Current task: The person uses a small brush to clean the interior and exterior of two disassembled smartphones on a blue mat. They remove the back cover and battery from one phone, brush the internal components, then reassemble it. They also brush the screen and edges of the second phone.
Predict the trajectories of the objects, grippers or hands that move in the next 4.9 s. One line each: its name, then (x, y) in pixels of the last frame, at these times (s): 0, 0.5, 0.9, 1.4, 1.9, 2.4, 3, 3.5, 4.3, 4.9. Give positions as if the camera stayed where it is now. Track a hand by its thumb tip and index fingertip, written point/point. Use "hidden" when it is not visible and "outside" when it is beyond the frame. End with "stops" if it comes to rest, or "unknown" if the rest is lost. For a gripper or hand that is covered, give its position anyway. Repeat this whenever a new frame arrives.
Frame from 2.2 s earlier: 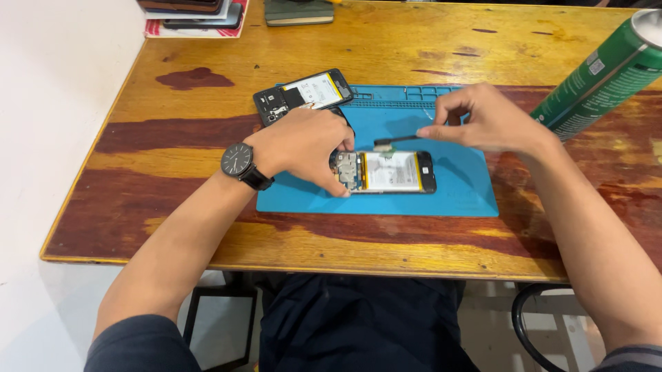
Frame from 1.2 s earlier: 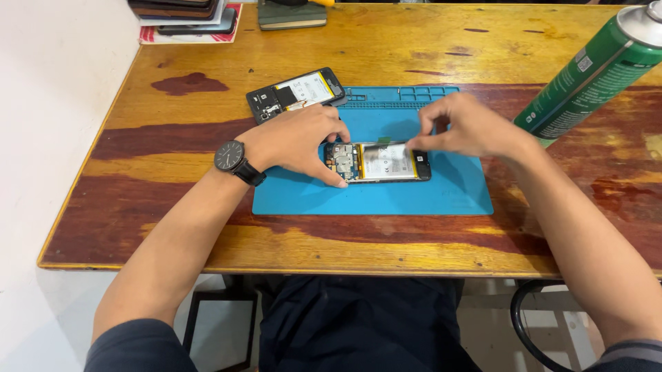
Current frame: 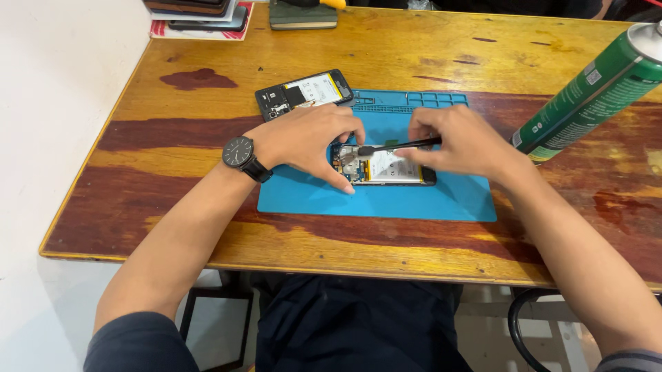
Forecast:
small black brush: (391, 147) (365, 166) (353, 166) (342, 170) (359, 150) (346, 155) (345, 157) (351, 158) (333, 172) (381, 143)
opened smartphone with exposed circuit board: (384, 165) (369, 168) (365, 171) (357, 167) (364, 167) (365, 166) (366, 166) (366, 168) (365, 165) (378, 168)
left hand: (344, 193)/(351, 145) (337, 176)/(350, 147) (338, 192)/(346, 146) (336, 192)/(344, 145) (336, 191)/(344, 144) (337, 187)/(344, 146) (336, 188)/(342, 146) (347, 174)/(341, 147) (345, 170)/(339, 147) (350, 174)/(344, 144)
right hand: (400, 157)/(416, 140) (377, 175)/(376, 159) (371, 173)/(364, 158) (360, 178)/(367, 165) (370, 176)/(375, 166) (360, 176)/(363, 164) (356, 176)/(371, 172) (366, 176)/(369, 168) (354, 183)/(361, 173) (392, 143)/(413, 145)

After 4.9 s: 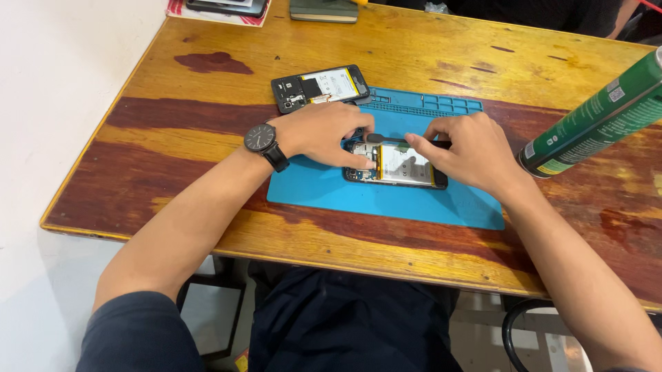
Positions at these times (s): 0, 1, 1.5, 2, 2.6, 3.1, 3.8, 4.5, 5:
small black brush: (399, 141) (379, 184) (375, 188) (380, 187) (379, 186) (382, 185) (402, 155) (395, 136) (395, 140)
right hand: (411, 141)/(431, 145) (386, 206)/(385, 171) (382, 205)/(388, 177) (387, 196)/(390, 172) (383, 200)/(383, 167) (388, 203)/(390, 168) (414, 144)/(444, 144) (406, 128)/(440, 136) (407, 133)/(434, 136)

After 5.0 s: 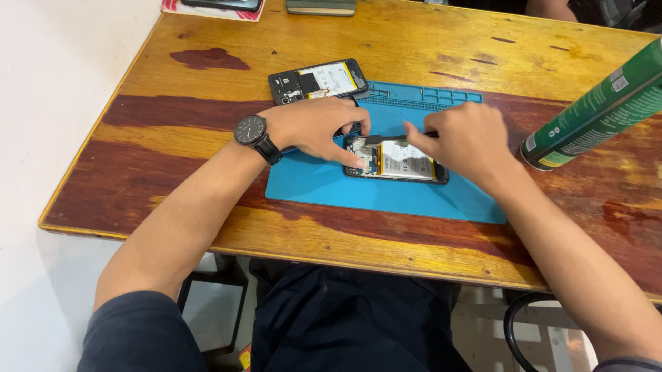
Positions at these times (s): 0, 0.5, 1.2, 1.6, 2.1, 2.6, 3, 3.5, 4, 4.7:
small black brush: (393, 137) (394, 143) (396, 146) (396, 145) (403, 129) (415, 109) (451, 81) (433, 101) (414, 135) (414, 135)
opened smartphone with exposed circuit board: (395, 159) (394, 160) (395, 160) (396, 160) (397, 159) (398, 163) (399, 162) (396, 157) (400, 148) (399, 147)
white phone battery with yellow edges: (407, 159) (407, 159) (407, 159) (407, 159) (407, 160) (404, 133) (439, 115) (440, 123) (438, 111) (438, 111)
left hand: (357, 169)/(359, 135) (358, 169)/(360, 136) (357, 170)/(359, 136) (358, 170)/(360, 135) (360, 180)/(376, 126) (359, 187)/(365, 141) (357, 186)/(379, 141) (359, 172)/(368, 131) (363, 160)/(386, 103) (355, 183)/(380, 111)
right hand: (405, 130)/(432, 133) (406, 132)/(436, 135) (410, 133)/(439, 137) (408, 134)/(434, 140) (406, 150)/(409, 135) (431, 122)/(425, 108) (457, 94)/(466, 94) (427, 125)/(443, 105) (421, 181)/(421, 135) (429, 183)/(433, 136)

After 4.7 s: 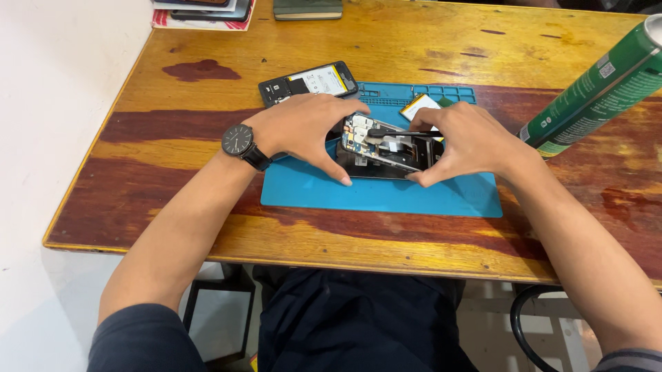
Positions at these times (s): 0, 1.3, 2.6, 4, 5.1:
small black brush: (403, 133) (418, 94) (402, 130) (423, 134) (422, 156)
opened smartphone with exposed circuit board: (389, 146) (411, 109) (392, 155) (385, 163) (382, 164)
left hand: (346, 186)/(367, 111) (363, 138)/(377, 129) (340, 183)/(357, 124) (354, 187)/(358, 141) (357, 189)/(369, 141)
right hand: (422, 180)/(423, 132) (430, 121)/(429, 133) (416, 188)/(409, 136) (437, 157)/(435, 146) (435, 185)/(456, 173)

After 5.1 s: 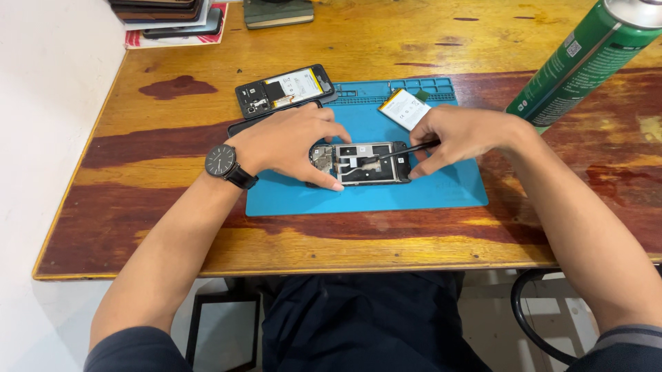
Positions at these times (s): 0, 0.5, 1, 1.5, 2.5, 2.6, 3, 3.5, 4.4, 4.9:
small black brush: (399, 152) (395, 134) (393, 131) (398, 106) (400, 139) (403, 116) (372, 144) (388, 141) (369, 145) (397, 161)
left hand: (336, 192)/(344, 143) (335, 193)/(343, 143) (333, 193)/(341, 142) (330, 192)/(334, 146) (329, 194)/(328, 147) (329, 193)/(328, 146) (321, 193)/(319, 147) stops
right hand: (415, 179)/(434, 166) (413, 159)/(414, 143) (409, 154)/(402, 140) (408, 116)/(419, 114) (415, 135)/(431, 131) (421, 112)/(437, 121) (384, 145)/(410, 140) (401, 142)/(436, 138) (383, 147)/(428, 144) (420, 160)/(451, 144)

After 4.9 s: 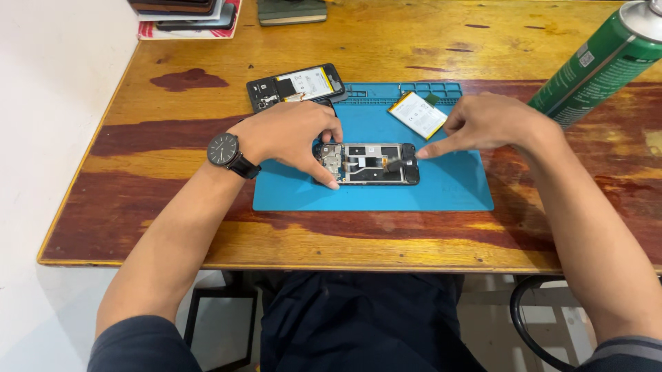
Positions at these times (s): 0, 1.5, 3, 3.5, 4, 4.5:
small black brush: (405, 161) (372, 174) (377, 145) (367, 147) (369, 157) (397, 151)
right hand: (429, 161)/(460, 147) (385, 176)/(425, 175) (390, 150)/(435, 152) (379, 154)/(414, 149) (387, 159)/(427, 159) (416, 157)/(448, 142)

